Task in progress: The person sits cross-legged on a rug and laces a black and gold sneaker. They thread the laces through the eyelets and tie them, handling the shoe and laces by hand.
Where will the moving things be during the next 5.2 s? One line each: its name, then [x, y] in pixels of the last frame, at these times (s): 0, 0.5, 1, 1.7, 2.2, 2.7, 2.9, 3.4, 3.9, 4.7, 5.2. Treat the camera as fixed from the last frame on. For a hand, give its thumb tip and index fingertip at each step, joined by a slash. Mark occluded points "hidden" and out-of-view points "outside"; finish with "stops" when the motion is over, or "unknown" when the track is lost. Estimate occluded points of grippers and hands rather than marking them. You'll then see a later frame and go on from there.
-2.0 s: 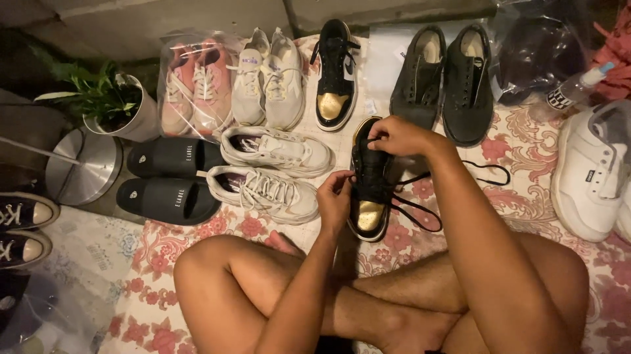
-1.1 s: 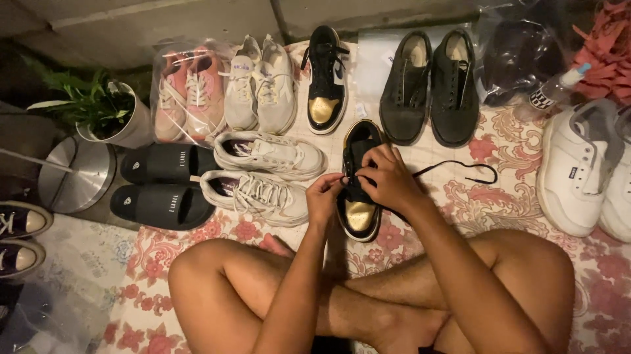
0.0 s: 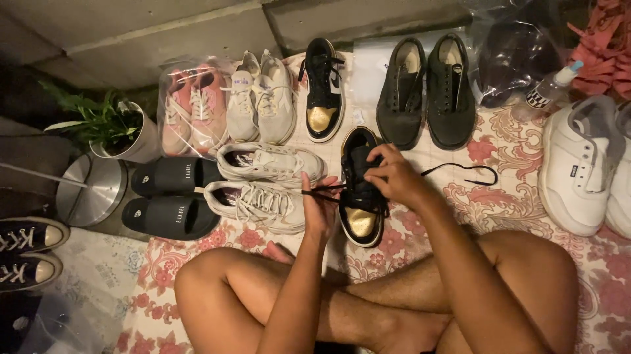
black shoelace: [360, 189] [369, 187] [370, 189] [367, 192] [368, 192] [393, 187] [397, 187] [370, 189] [383, 187] [381, 187] [373, 195]
left hand: [301, 172]/[334, 177] [283, 179]/[329, 174] [308, 207]/[308, 182] [359, 205]/[350, 201] [354, 192]/[353, 191] [358, 192]/[353, 186] [357, 189]/[353, 185] [357, 187]/[357, 185] [356, 188]/[357, 187] [358, 188]/[361, 186] [361, 195]/[359, 189]
right hand: [371, 180]/[368, 179] [428, 161]/[427, 154] [421, 173]/[419, 172] [366, 180]/[371, 178] [374, 183]/[380, 181] [431, 187]/[433, 183] [442, 196]/[446, 195] [369, 183]/[374, 179] [395, 186]/[397, 181] [385, 174]/[388, 174] [373, 185]/[377, 183]

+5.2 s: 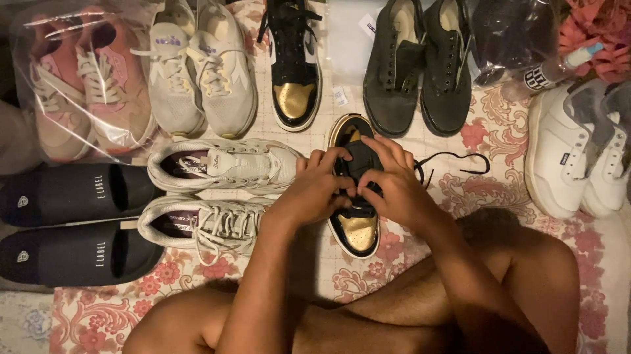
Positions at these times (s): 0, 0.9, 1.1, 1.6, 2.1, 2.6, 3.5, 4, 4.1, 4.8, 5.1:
black and gold sneaker: [354, 187] [359, 188] [359, 189] [359, 187] [359, 187] [353, 192] [354, 188] [360, 194] [361, 196] stops
black shoelace: [361, 204] [377, 192] [378, 193] [376, 193] [384, 193] [375, 196] [382, 190] [390, 194] stops
left hand: [347, 204]/[344, 198] [349, 211]/[346, 180] [349, 213]/[346, 181] [350, 196]/[349, 185] [351, 173]/[350, 156] [347, 180]/[344, 137] [352, 158]/[344, 157] [362, 174]/[349, 168] [363, 174]/[350, 171] [361, 165]/[355, 169] [356, 159]/[346, 172]
right hand: [360, 190]/[364, 188] [378, 190]/[381, 189] [381, 190]/[384, 187] [384, 192]/[390, 188] [374, 193]/[387, 195] [348, 172]/[350, 151] [365, 163]/[359, 158] [370, 160]/[359, 163] [369, 159]/[358, 162] [364, 147]/[357, 155] [363, 151]/[357, 146]

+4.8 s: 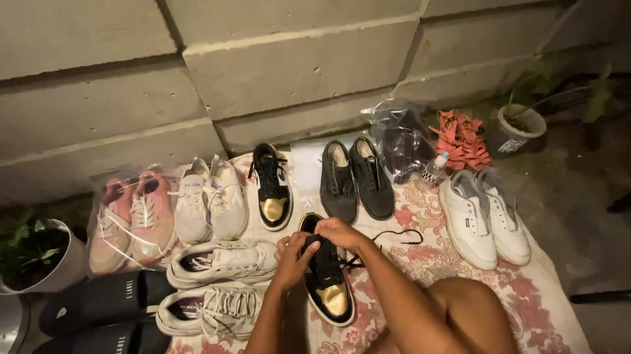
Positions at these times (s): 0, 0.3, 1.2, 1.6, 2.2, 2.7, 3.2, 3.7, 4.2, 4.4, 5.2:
left hand: [318, 239]/[317, 246] [314, 237]/[311, 250] [315, 234]/[313, 250] [315, 234]/[312, 248] [312, 229]/[311, 246] [322, 239]/[314, 244] [315, 230]/[315, 243] [315, 229]/[314, 243] [315, 230]/[313, 243] [315, 230]/[313, 243] [310, 226]/[310, 247]

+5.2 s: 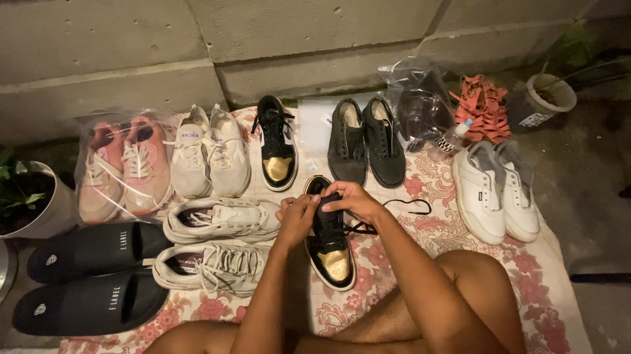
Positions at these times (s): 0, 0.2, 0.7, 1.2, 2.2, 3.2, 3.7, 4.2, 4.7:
black shoelace: [349, 228] [349, 228] [348, 228] [376, 214] [380, 226] [333, 204] [332, 225] [334, 230] [328, 227]
left hand: [318, 193]/[315, 216] [317, 194]/[315, 215] [320, 196]/[318, 211] [321, 200]/[318, 201] [331, 217]/[324, 193] [361, 231]/[349, 244] [326, 205]/[341, 220] [327, 205]/[337, 225] [327, 207]/[340, 194]
right hand: [321, 209]/[324, 195] [323, 202]/[324, 195] [325, 193]/[324, 194] [322, 224]/[330, 190] [337, 241]/[343, 234] [327, 159]/[319, 131] [347, 241]/[339, 215] [328, 247]/[328, 240] [334, 220]/[336, 234]

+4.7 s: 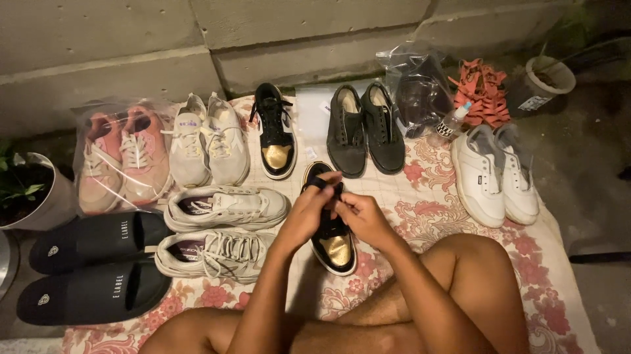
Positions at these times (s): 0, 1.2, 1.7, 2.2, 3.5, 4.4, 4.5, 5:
black and gold sneaker: [330, 220] [329, 218] [330, 218] [329, 220] [317, 220] stops
black shoelace: [330, 210] [329, 209] [330, 207] [325, 204] [321, 225] [322, 212] [322, 206] [324, 196]
left hand: [329, 189]/[341, 177] [325, 199]/[324, 215] [326, 191]/[325, 202] [327, 207]/[325, 190] [246, 206]/[208, 186] [294, 205]/[297, 212] [285, 198]/[289, 208] [261, 184]/[264, 193]
right hand: [336, 204]/[338, 217] [337, 223]/[332, 197] [331, 215]/[331, 221] [329, 214]/[334, 224] [386, 195]/[388, 191] [342, 203]/[344, 214] [350, 197]/[349, 209] [378, 182]/[385, 195]

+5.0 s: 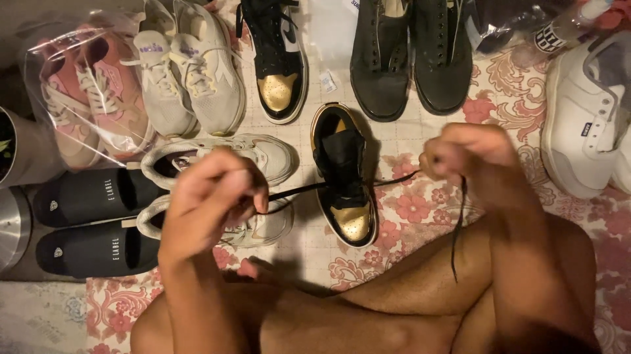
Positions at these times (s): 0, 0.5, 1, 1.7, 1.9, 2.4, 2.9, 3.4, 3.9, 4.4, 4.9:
black shoelace: [346, 186] [345, 187] [346, 188] [337, 189] [384, 173] [343, 179] [377, 182] [393, 177] [388, 169] [347, 177] [343, 187]
left hand: [240, 177]/[248, 189] [281, 203]/[269, 206] [271, 220]/[273, 218] [285, 201]/[290, 209] [305, 209]/[308, 214] [334, 183]/[347, 166] [306, 204]/[316, 207] [327, 238]/[316, 234] [309, 229]/[314, 231] [352, 197]/[355, 156] [336, 195]/[337, 183]
right hand: [444, 154]/[450, 171] [416, 170]/[409, 154] [424, 177]/[419, 172] [347, 198]/[347, 175] [333, 191]/[328, 178] [347, 173]/[342, 172] [411, 167]/[408, 165] [524, 99]/[510, 102] [504, 89]/[490, 88] [353, 178]/[355, 172] [346, 178]/[342, 181]

